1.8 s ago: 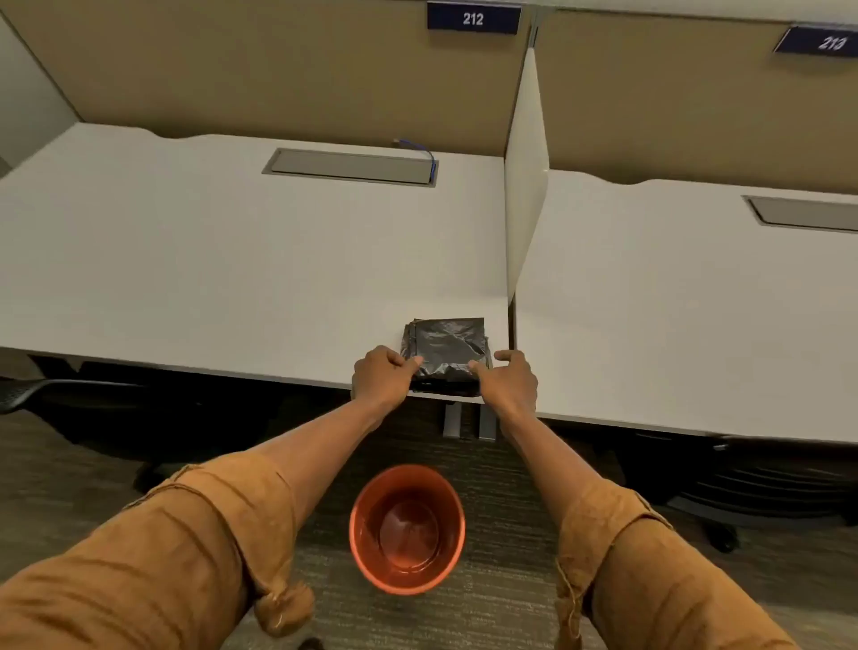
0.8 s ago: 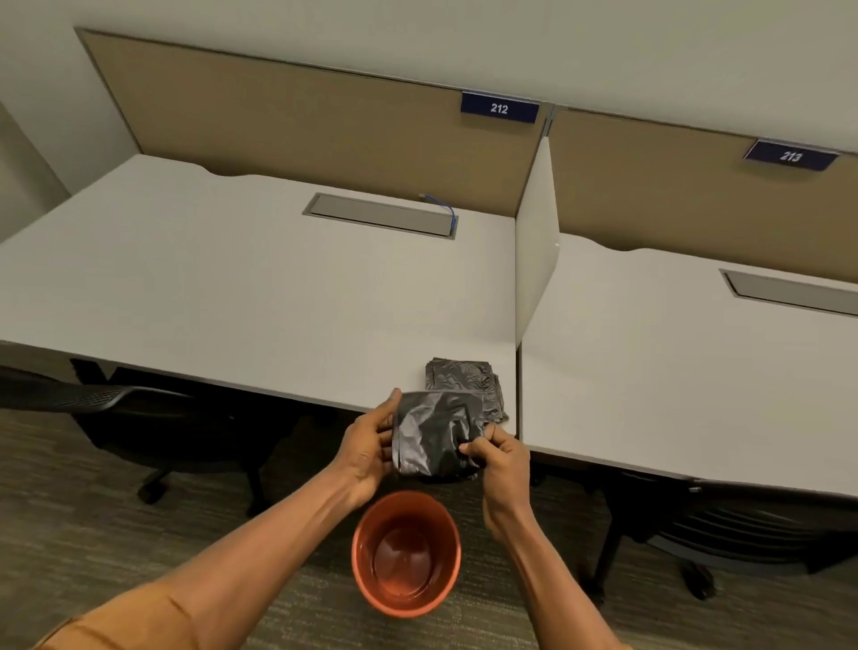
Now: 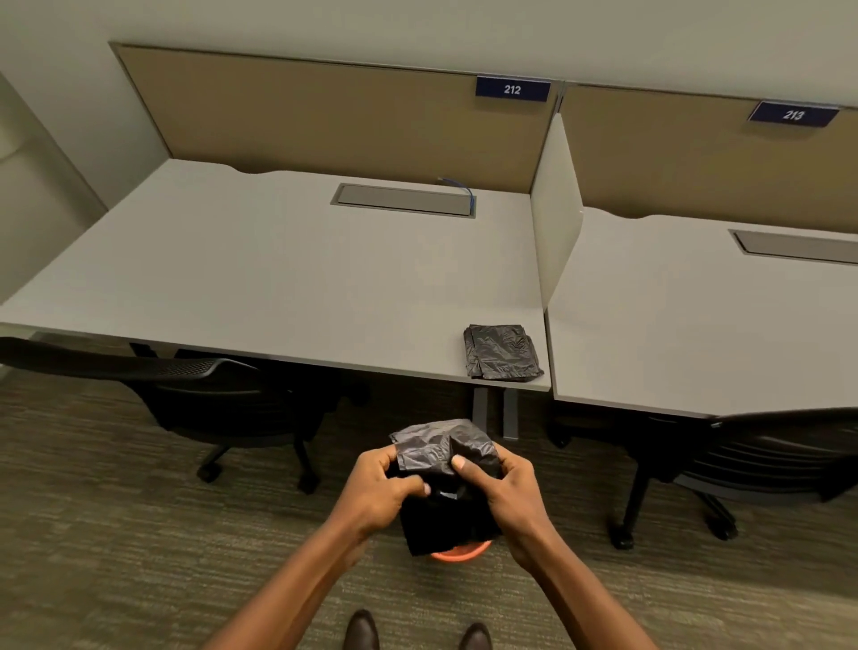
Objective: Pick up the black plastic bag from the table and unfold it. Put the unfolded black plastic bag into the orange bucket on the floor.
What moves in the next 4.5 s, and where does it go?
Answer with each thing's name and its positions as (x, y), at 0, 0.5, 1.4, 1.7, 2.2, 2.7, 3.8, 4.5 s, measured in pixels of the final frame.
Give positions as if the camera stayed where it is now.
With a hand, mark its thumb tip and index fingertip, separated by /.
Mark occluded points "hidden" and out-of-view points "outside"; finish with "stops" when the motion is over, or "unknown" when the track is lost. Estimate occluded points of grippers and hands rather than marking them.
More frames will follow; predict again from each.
black plastic bag: (446, 485) (432, 496) (429, 487) (420, 473) (433, 492) (457, 515) (439, 512) (472, 525)
left hand: (429, 483)/(437, 454) (415, 463)/(409, 445) (405, 464)/(404, 446) (411, 498)/(437, 492) (390, 512)/(409, 509) (444, 475)/(440, 480) (361, 473)/(364, 462) (364, 486)/(382, 484)
right hand: (455, 458)/(453, 443) (448, 495)/(443, 473) (475, 502)/(466, 484) (453, 440)/(458, 455) (456, 470)/(454, 472) (447, 487)/(461, 488) (489, 515)/(485, 484) (571, 520)/(568, 511)

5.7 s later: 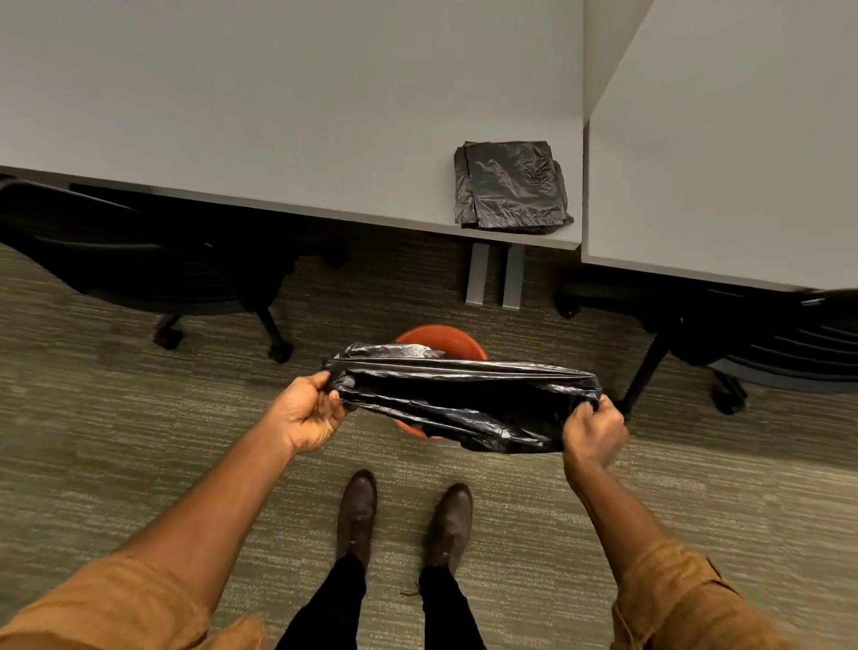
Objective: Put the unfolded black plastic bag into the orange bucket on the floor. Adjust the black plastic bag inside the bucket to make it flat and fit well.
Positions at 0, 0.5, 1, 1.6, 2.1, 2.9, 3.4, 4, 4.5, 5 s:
black plastic bag: (463, 398) (445, 386) (430, 402) (426, 415) (432, 410) (435, 396) (434, 390) stops
left hand: (331, 376)/(351, 379) (325, 361)/(327, 374) (338, 387)/(335, 393) (343, 412)/(348, 405) (354, 394)/(365, 402) (373, 366)/(387, 373) (371, 357)/(370, 360) (376, 338)/(377, 343) (390, 333)/(387, 342) (373, 330)/(373, 349)
right hand: (587, 409)/(584, 406) (552, 401)/(542, 403) (514, 419)/(506, 419) (501, 436)/(501, 431) (504, 420)/(489, 422) (501, 380)/(487, 387) (494, 360)/(494, 359) (485, 341)/(486, 339) (472, 325)/(477, 330) (498, 332)/(499, 342)

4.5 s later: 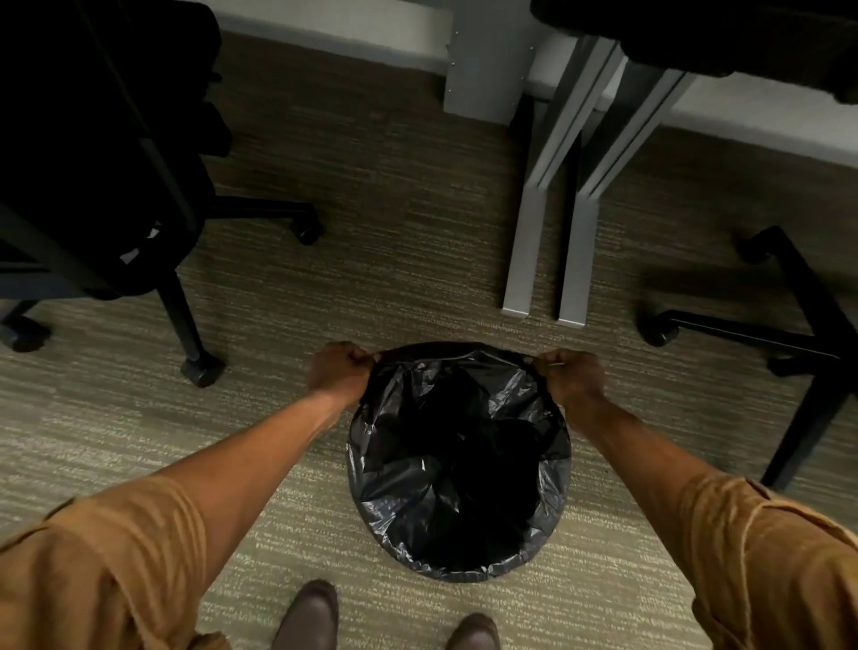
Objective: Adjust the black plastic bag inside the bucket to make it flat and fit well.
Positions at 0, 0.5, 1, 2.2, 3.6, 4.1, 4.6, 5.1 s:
left hand: (378, 356)/(372, 372) (347, 349)/(345, 385) (384, 424)/(365, 412) (410, 513)/(381, 518) (377, 458)/(410, 469) (381, 442)/(343, 439) (397, 469)/(387, 452) (490, 515)/(446, 480)
right hand: (528, 351)/(538, 363) (574, 368)/(572, 385) (521, 444)/(547, 409) (488, 525)/(550, 514) (518, 495)/(486, 493) (561, 439)/(557, 425) (532, 352)/(490, 386) (448, 432)/(449, 416)

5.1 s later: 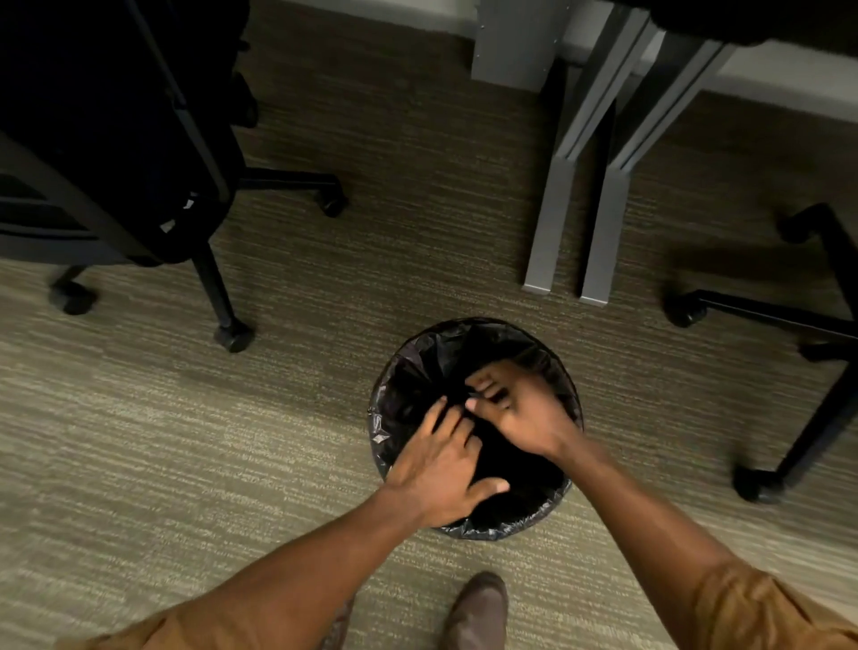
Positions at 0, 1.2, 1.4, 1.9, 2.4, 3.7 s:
black plastic bag: (475, 426) (484, 426) (484, 428) (476, 427) (476, 402) (501, 273)
orange bucket: (475, 428) (475, 428) (475, 428) (476, 428) (476, 402) (501, 273)
left hand: (504, 480)/(463, 446) (398, 437)/(386, 373) (391, 424)/(381, 374) (400, 437)/(376, 428) (388, 429)/(380, 420) (429, 295)/(412, 279)
right hand: (467, 401)/(468, 386) (475, 496)/(490, 479) (475, 491)/(500, 481) (536, 496)/(575, 490) (529, 483)/(551, 469) (554, 334)/(569, 314)

